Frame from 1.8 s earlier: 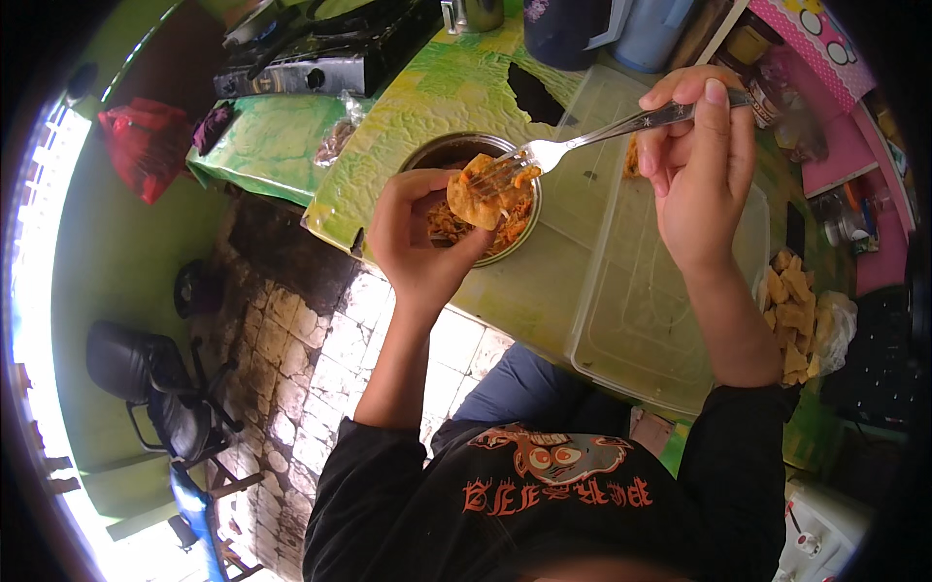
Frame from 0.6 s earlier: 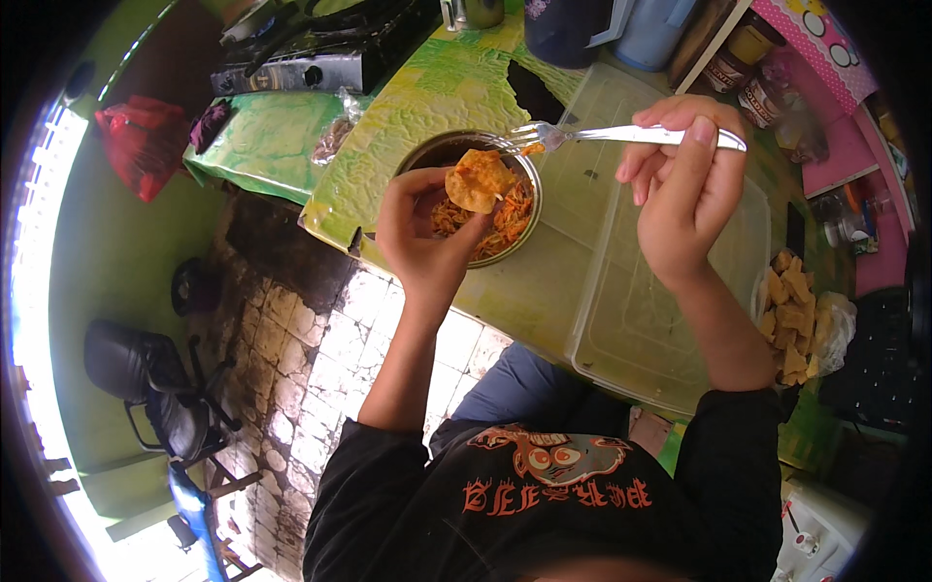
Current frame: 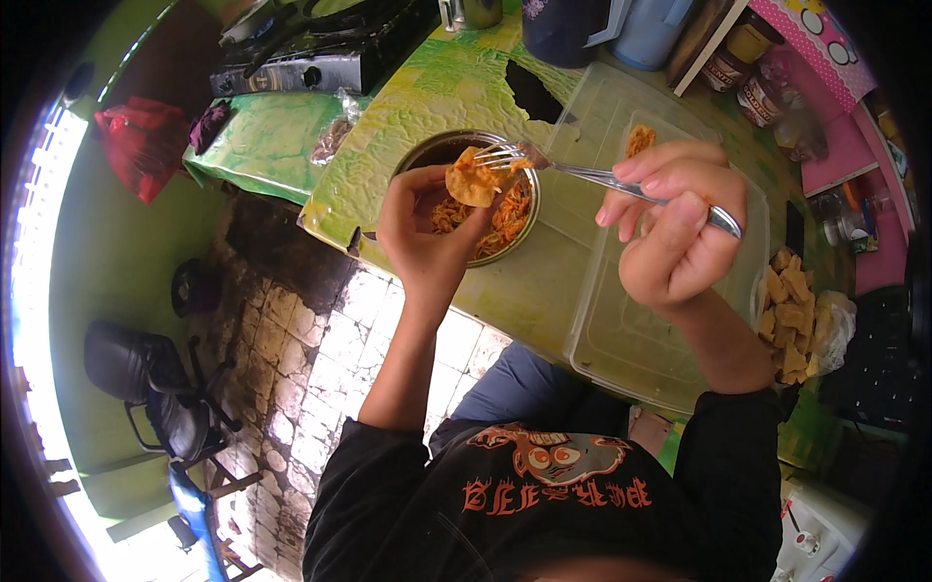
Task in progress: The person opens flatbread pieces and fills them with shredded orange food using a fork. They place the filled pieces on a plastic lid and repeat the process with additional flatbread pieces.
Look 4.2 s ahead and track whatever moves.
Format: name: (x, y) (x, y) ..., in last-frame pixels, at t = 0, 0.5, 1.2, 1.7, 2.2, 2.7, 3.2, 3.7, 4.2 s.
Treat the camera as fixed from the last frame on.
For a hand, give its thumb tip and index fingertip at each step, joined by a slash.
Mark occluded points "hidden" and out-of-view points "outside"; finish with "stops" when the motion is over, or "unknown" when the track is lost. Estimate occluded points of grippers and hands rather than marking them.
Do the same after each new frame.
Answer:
metal fork: (600, 178) (594, 178) (550, 150) (531, 161) (538, 162) (539, 156) (526, 171) (580, 107) (559, 94)
stuffed fried bread piece: (478, 178) (470, 175) (402, 170) (407, 176) (410, 180) (405, 183) (409, 186) (432, 185) (470, 187)
left hand: (485, 203)/(450, 173) (482, 197)/(444, 169) (406, 190)/(377, 160) (421, 198)/(378, 164) (426, 203)/(381, 170) (421, 204)/(376, 174) (426, 208)/(381, 177) (441, 208)/(403, 179) (481, 210)/(449, 180)
right hand: (686, 195)/(655, 178) (674, 185)/(639, 166) (584, 108)/(569, 120) (540, 122)/(534, 134) (570, 112)/(557, 130) (564, 106)/(552, 124) (559, 126)/(543, 143) (652, 63)/(625, 73) (616, 24)/(589, 46)

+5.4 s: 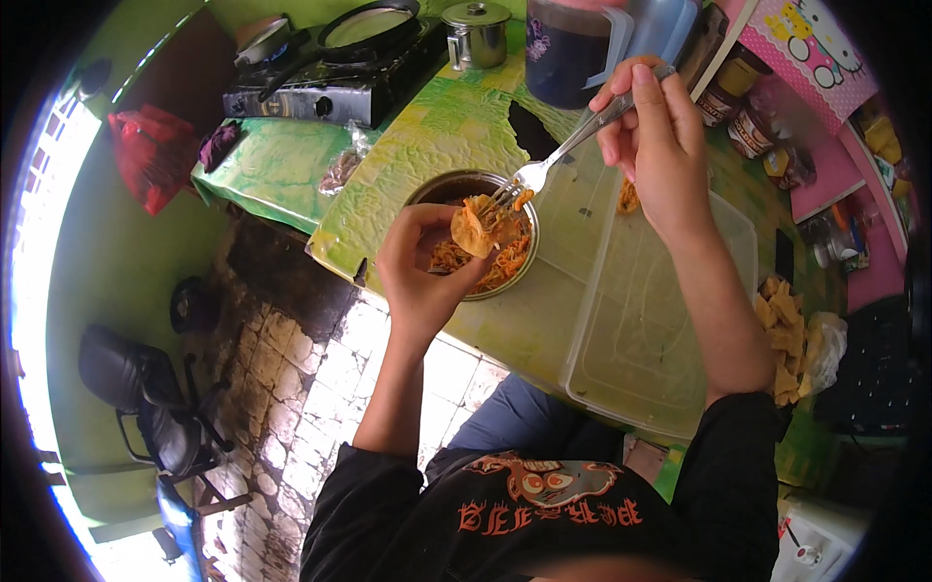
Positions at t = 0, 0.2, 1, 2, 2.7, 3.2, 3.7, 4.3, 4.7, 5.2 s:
metal fork: (574, 140) (576, 138) (590, 142) (591, 155) (577, 166) (581, 151) (578, 158) (580, 161) (567, 182) (559, 170)
stuffed fried bread piece: (481, 226) (481, 225) (481, 223) (483, 220) (483, 222) (481, 223) (465, 210) (460, 208) (459, 207) (451, 208)
left hand: (486, 249)/(456, 214) (486, 249)/(455, 213) (481, 245)/(455, 215) (483, 241)/(457, 212) (483, 243)/(457, 213) (483, 245)/(453, 214) (481, 226)/(441, 219) (479, 222)/(434, 222) (481, 218)/(432, 222) (470, 224)/(425, 216)
right hand: (642, 66)/(614, 87) (643, 69)/(609, 88) (663, 79)/(620, 90) (639, 113)/(604, 118) (624, 121)/(587, 128) (655, 92)/(622, 107) (669, 130)/(644, 133) (671, 144)/(646, 142) (646, 175)/(623, 171) (613, 166)/(596, 160)

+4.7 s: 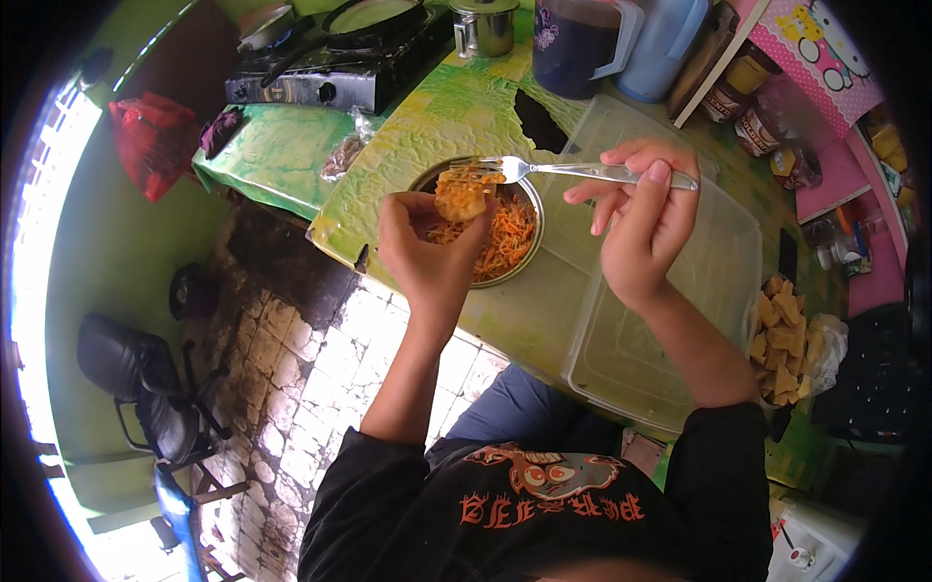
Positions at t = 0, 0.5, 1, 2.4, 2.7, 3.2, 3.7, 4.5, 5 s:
metal fork: (575, 170) (566, 159) (542, 196) stops
stuffed fried bread piece: (463, 194) (456, 195) (461, 208) (695, 217) (683, 199) (659, 184) stops
left hand: (486, 205)/(435, 209) (474, 211)/(428, 202) (483, 230)/(440, 206) (451, 294)/(420, 266) (413, 298)/(388, 277) (389, 303)/(362, 283) (436, 315)/(416, 296) (597, 328)/(581, 287) (618, 339)/(623, 295)
right hand: (656, 166)/(633, 162) (622, 156)/(604, 150) (565, 177)/(569, 170) (693, 229)/(692, 222) (672, 207)/(683, 205) (643, 192)/(662, 196) (661, 223)/(673, 219) (779, 406)/(787, 400) (778, 386)/(787, 387)

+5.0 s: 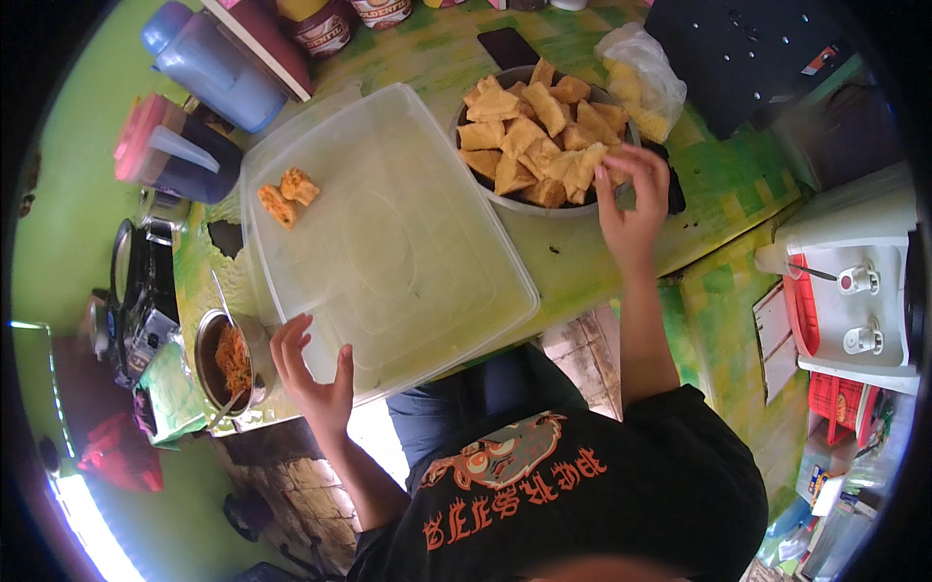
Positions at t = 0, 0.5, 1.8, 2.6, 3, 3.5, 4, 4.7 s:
small fried bread piece: hidden hidden hidden (502, 153) (427, 317) (394, 324) (394, 331) (416, 352)
left hand: (344, 342)/(305, 317) (342, 341)/(304, 318) (354, 345)/(315, 316) (359, 350)/(326, 322) (412, 365)/(367, 325) (410, 350)/(377, 317) (395, 351)/(367, 322) (419, 367)/(400, 350)
right hand: (600, 169)/(608, 159) (618, 179)/(626, 168) (561, 141)/(569, 117) (514, 173)/(505, 128) (459, 333)/(421, 331) (455, 332)/(423, 306) (461, 307)/(431, 274) (435, 374)/(411, 321)

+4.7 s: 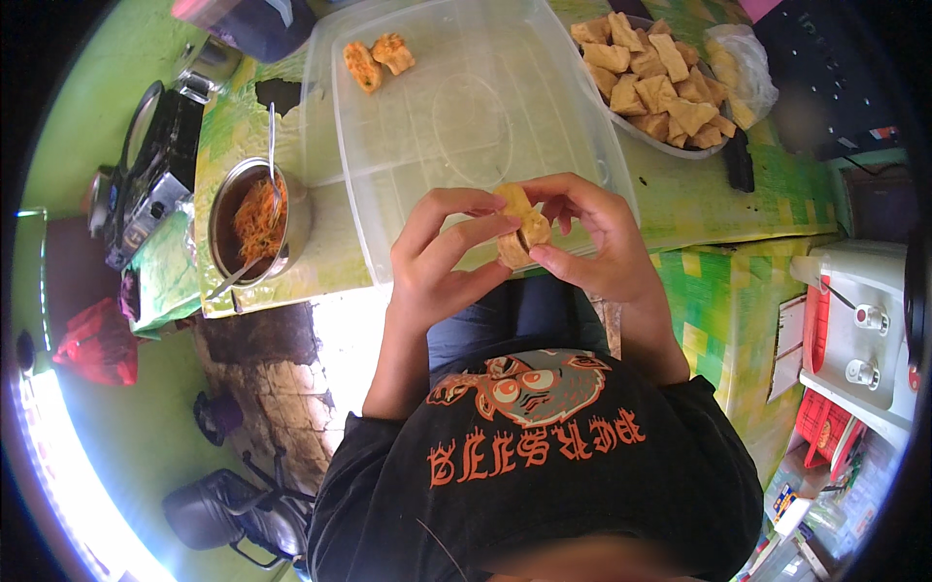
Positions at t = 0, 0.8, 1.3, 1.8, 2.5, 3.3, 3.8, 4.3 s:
small fried bread piece: (520, 227) (696, 59) hidden hidden hidden hidden hidden hidden
triangular fried bread piece: (606, 57) (606, 57) (606, 57) (650, 48) (668, 96) (570, 222) (575, 221) (529, 201)
left hand: (509, 249)/(512, 216) (462, 229)/(453, 195) (462, 228)/(454, 194) unknown
right hand: (534, 256)/(522, 193) (679, 53)/(692, 42) (620, 75)/(615, 49) (657, 57)/(659, 45) (679, 137)/(686, 83) (594, 260)/(600, 170) (610, 205)/(566, 220) (571, 229)/(570, 197)

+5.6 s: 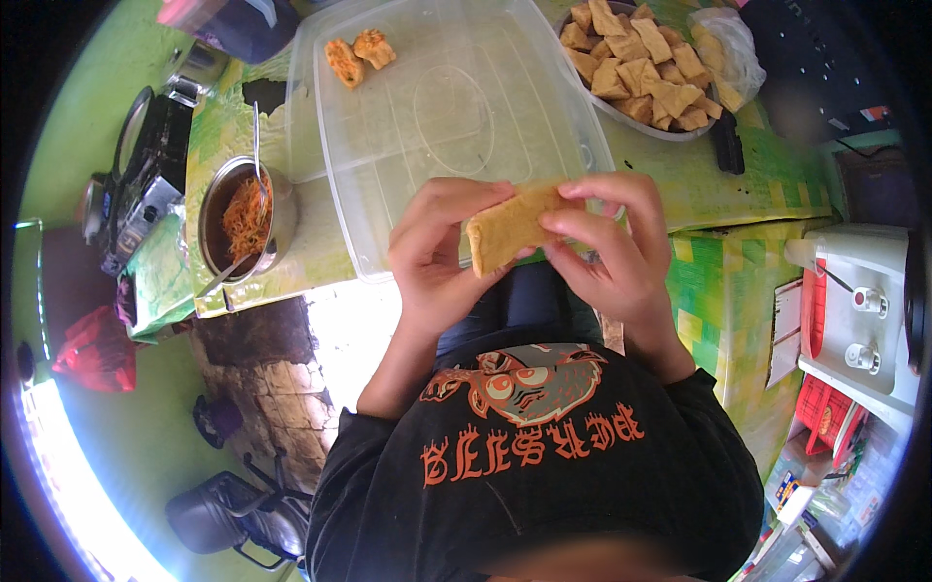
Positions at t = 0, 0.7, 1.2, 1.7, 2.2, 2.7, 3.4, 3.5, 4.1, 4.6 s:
triangular fried bread piece: (517, 226) (518, 251) (515, 225) (505, 223) (508, 237) (502, 240) (479, 210) (482, 210) (494, 183) (498, 204)
left hand: (529, 253)/(505, 194) (525, 280)/(530, 185) (531, 256)/(501, 174) (522, 250)/(489, 181) (513, 255)/(501, 195) (518, 270)/(491, 190) (439, 212)/(500, 182) (447, 209)/(500, 181) (466, 201)/(504, 188) (484, 236)/(497, 175)
right hand: (549, 240)/(549, 224) (551, 243)/(541, 237) (565, 239)/(531, 219) (541, 238)/(524, 181) (513, 239)/(510, 207) (499, 243)/(500, 205) (506, 252)/(497, 165) (505, 247)/(494, 166) (519, 199)/(505, 159) (527, 229)/(511, 174)

